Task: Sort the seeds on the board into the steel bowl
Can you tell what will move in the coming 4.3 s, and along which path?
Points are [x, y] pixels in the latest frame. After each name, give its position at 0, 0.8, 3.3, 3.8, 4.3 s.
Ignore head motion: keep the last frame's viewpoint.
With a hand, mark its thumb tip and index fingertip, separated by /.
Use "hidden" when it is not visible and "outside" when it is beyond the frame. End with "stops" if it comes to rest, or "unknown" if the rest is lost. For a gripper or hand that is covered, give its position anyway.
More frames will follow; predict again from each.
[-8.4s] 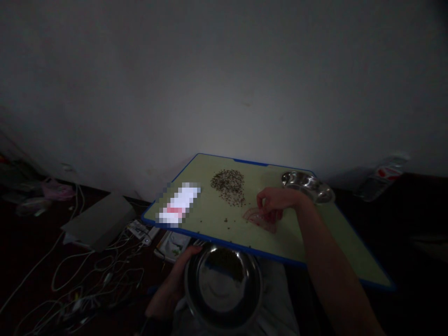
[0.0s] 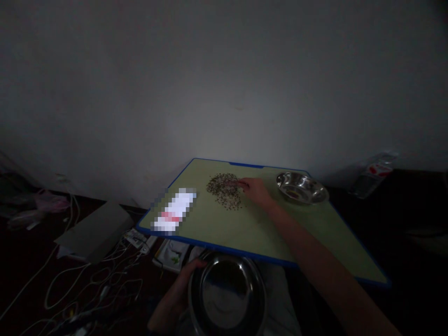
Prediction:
translucent pink plastic scraper: [238, 185] [233, 189] [234, 202] [235, 204] [238, 206]
right hand: [239, 184]/[236, 184] [243, 190]/[241, 190] [243, 201]/[240, 202] [242, 206]/[239, 206] [246, 204]/[244, 205]

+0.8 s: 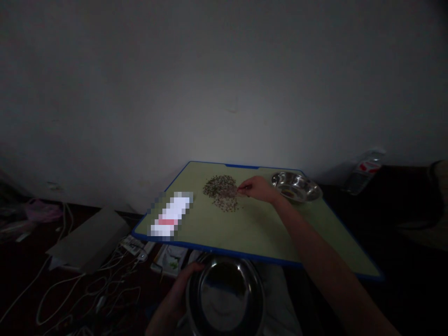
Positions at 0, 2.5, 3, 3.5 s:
translucent pink plastic scraper: [230, 191] [231, 204] [232, 206] [235, 208]
right hand: [239, 192]/[238, 191] [239, 202]/[237, 203] [239, 207]/[236, 208] [243, 206]/[241, 206]

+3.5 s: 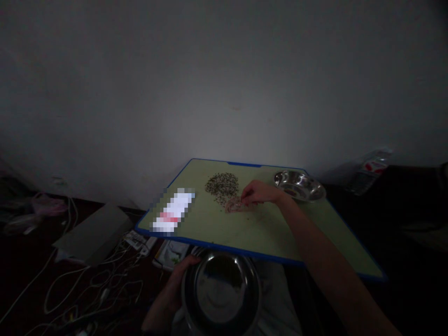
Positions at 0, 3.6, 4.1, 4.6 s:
round steel bowl: [221, 291] hidden [211, 287] [214, 289]
translucent pink plastic scraper: [237, 205] [214, 235] [246, 191] [248, 199]
right hand: [244, 203]/[243, 204] [223, 235]/[214, 230] [252, 190]/[252, 192] [253, 199]/[255, 200]

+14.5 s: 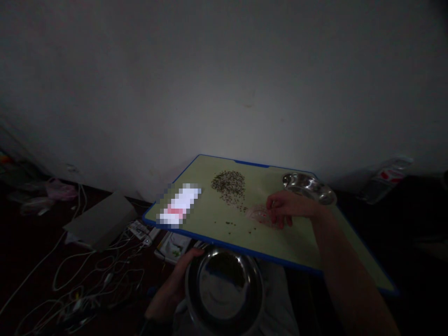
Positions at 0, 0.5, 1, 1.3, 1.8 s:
translucent pink plastic scraper: [261, 217] [285, 233] [262, 232] [254, 233] [284, 244]
right hand: [270, 215]/[270, 214] [299, 241]/[294, 233] [275, 240]/[269, 232] [267, 239]/[260, 230] [295, 243]/[292, 238]

